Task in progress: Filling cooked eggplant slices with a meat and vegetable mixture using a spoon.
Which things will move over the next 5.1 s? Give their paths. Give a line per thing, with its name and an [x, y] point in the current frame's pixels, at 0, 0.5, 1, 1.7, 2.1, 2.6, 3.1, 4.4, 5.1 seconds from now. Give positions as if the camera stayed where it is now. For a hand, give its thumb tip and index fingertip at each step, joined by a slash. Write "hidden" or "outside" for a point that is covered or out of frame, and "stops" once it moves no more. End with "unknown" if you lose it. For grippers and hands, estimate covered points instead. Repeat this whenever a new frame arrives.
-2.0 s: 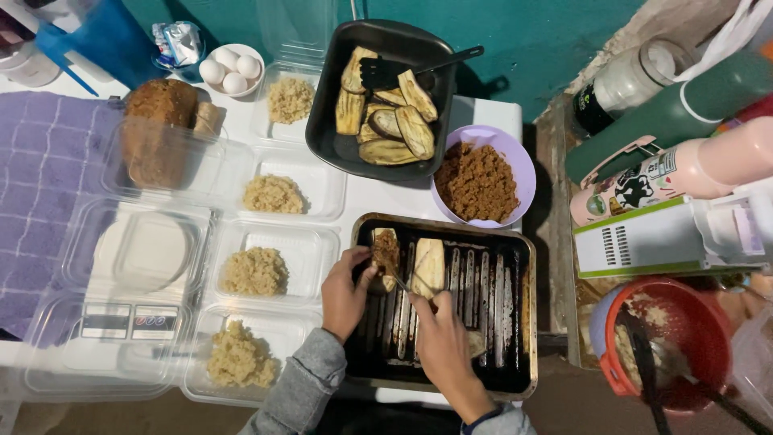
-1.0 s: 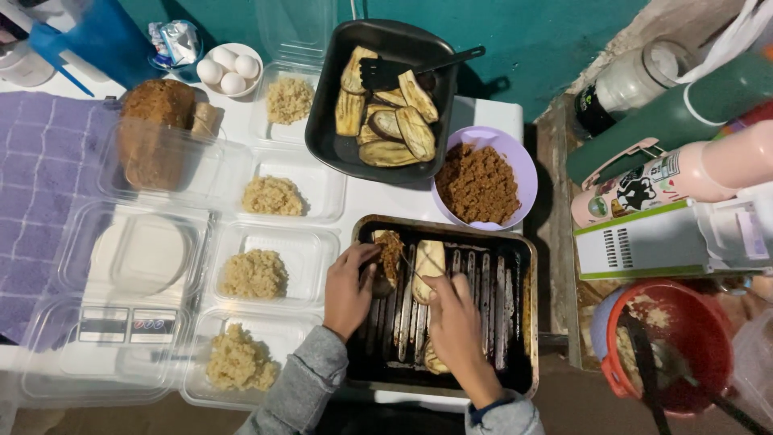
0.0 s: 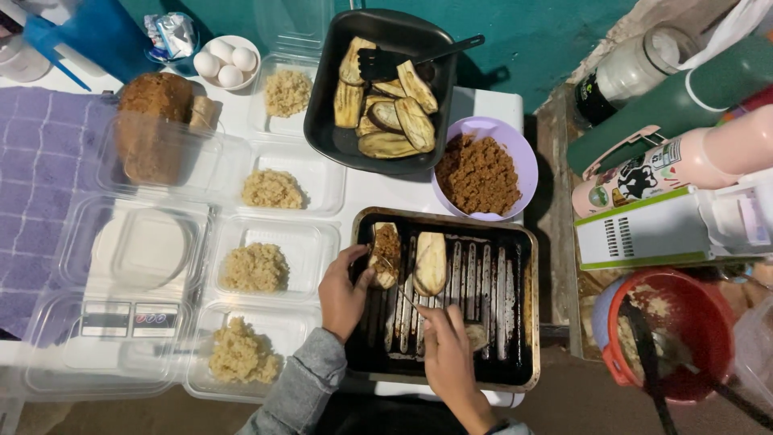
metal spoon: [406, 295] [400, 296] [495, 202] [481, 204] [496, 219] [411, 291] [403, 305] stops
left hand: [372, 270]/[359, 247] [373, 271]/[359, 249] [368, 277]/[365, 259] [361, 281]/[350, 260] [358, 281]/[346, 260] [364, 288]/[352, 262] [381, 284]/[376, 264] [388, 296]/[387, 275] [377, 296]/[373, 273]
right hand: [428, 321]/[420, 310] [423, 324]/[414, 310] [509, 221]/[509, 211] [498, 215]/[498, 206] [510, 234]/[509, 226] [430, 319]/[428, 303] [411, 330]/[408, 315] [417, 327]/[415, 311] [417, 331]/[414, 313]

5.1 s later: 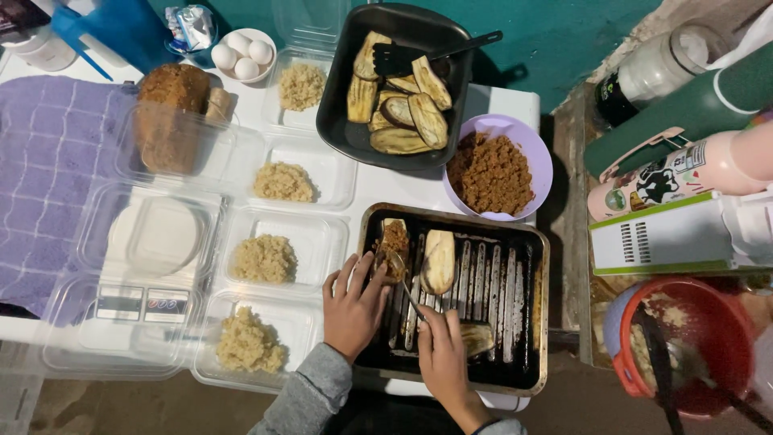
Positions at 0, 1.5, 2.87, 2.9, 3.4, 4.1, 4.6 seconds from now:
metal spoon: [411, 297] [410, 304] [417, 308] [417, 308] [453, 285] [538, 213] [542, 177]
left hand: [385, 289]/[381, 266] [384, 286]/[379, 262] [381, 289]/[377, 255] [381, 290]/[377, 256] [380, 295]/[372, 260] [432, 295]/[424, 260] [476, 268]/[466, 232]
right hand: [424, 325]/[421, 307] [427, 334]/[424, 317] [436, 337]/[433, 321] [435, 337]/[431, 321] [466, 315]/[462, 301] [555, 234]/[555, 225] [564, 185]/[550, 174]

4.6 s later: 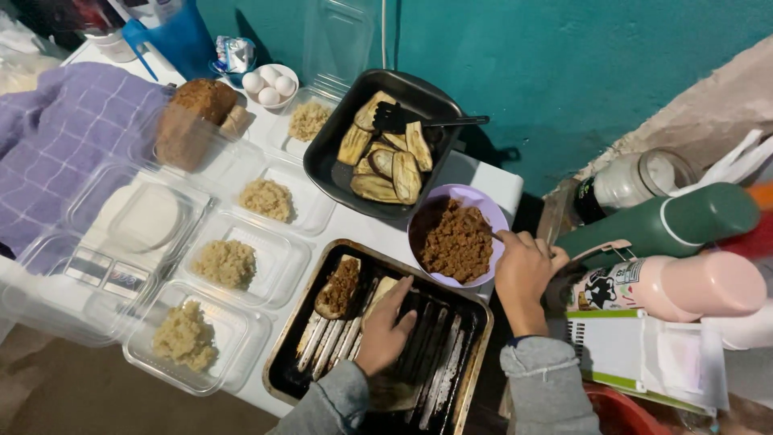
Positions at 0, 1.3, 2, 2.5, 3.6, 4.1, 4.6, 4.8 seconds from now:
metal spoon: [489, 234] [460, 248] [405, 308] [402, 314] [401, 295] [406, 299] [400, 311] [404, 310]
left hand: [412, 315]/[408, 278] [416, 327]/[413, 294] [371, 351]/[368, 323] [370, 341]/[369, 307] [378, 344]/[385, 306] [370, 354]/[379, 305] [388, 344]/[380, 304] [389, 347]/[381, 305]
right hand: [509, 245]/[497, 232] [469, 261]/[470, 251] [414, 327]/[416, 316] [410, 341]/[406, 321] [425, 325]/[415, 303] [432, 329]/[419, 306] [423, 338]/[410, 317] [424, 332]/[415, 317]

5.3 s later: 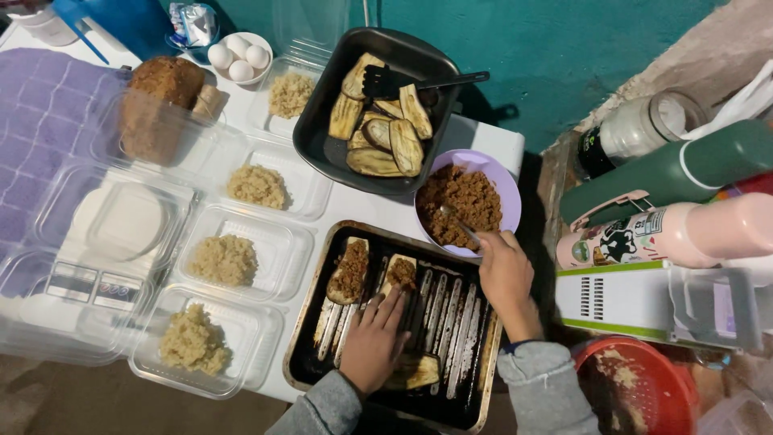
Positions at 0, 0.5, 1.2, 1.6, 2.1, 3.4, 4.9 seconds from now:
metal spoon: [467, 231] [457, 231] [453, 230] [471, 247] [439, 295] [446, 271] [470, 246]
left hand: [407, 335]/[400, 293] [413, 308]/[408, 268] [398, 320]/[395, 285] [384, 334]/[385, 304] [372, 340]/[370, 309] [391, 330]/[378, 284] [383, 337]/[371, 298]
right hand: [484, 240]/[480, 234] [468, 238]/[470, 234] [468, 239]/[466, 237] [486, 265]/[483, 260] [457, 313]/[455, 305] [466, 295]/[465, 288] [484, 263]/[483, 257]

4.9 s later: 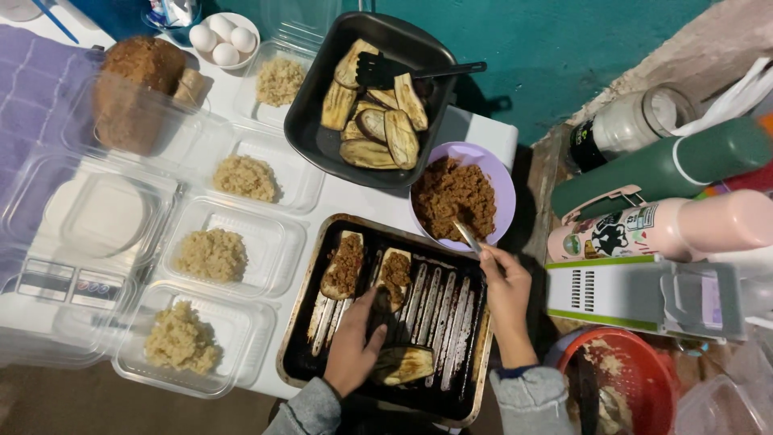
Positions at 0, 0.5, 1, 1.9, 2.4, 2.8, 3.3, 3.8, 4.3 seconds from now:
metal spoon: [469, 238] [419, 310] [407, 314] [409, 313] [406, 322] [407, 319] [412, 314] [414, 308] [419, 296]
left hand: [382, 328]/[370, 289] [379, 323]/[361, 286] [387, 313]/[378, 277] [390, 319]/[382, 284] [381, 316]/[374, 282] [376, 314]/[370, 281] [378, 304]/[372, 280] [388, 303]/[373, 283] [398, 301]/[379, 267]
right hand: [483, 255]/[481, 249] [432, 328]/[432, 319] [420, 336]/[416, 320] [427, 337]/[422, 321] [426, 348]/[421, 331] [429, 345]/[423, 329] [435, 348]/[424, 323] [434, 340]/[426, 317] [436, 321]/[430, 301]

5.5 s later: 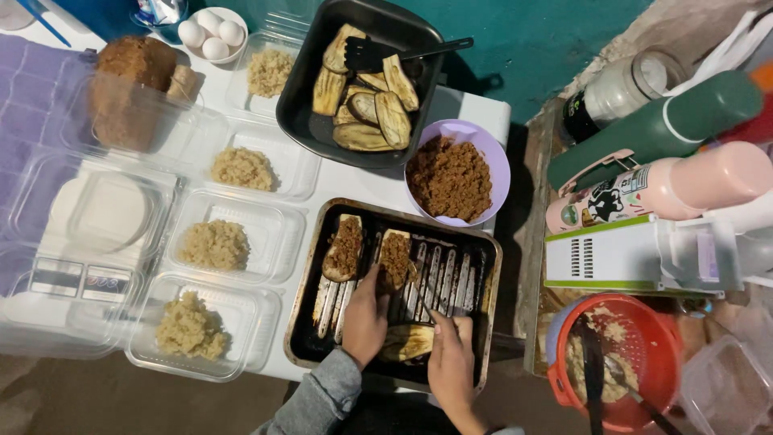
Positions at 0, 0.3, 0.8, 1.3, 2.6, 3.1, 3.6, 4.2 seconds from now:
metal spoon: [423, 301] [422, 302] [413, 305] [411, 304] [446, 308] [442, 310] [415, 303] [409, 305]
left hand: [384, 299]/[373, 265] [380, 302]/[373, 271] [375, 307]/[370, 278] [377, 305]/[365, 274] [400, 334]/[405, 284] [408, 331]/[411, 284] [375, 327]/[378, 286] [368, 330]/[368, 282]
right hand: [440, 327]/[437, 310] [436, 330]/[433, 314] [428, 330]/[423, 312] [430, 322]/[425, 314] [466, 324]/[460, 314] [463, 329]/[454, 321] [432, 320]/[427, 309] [424, 322]/[421, 311]

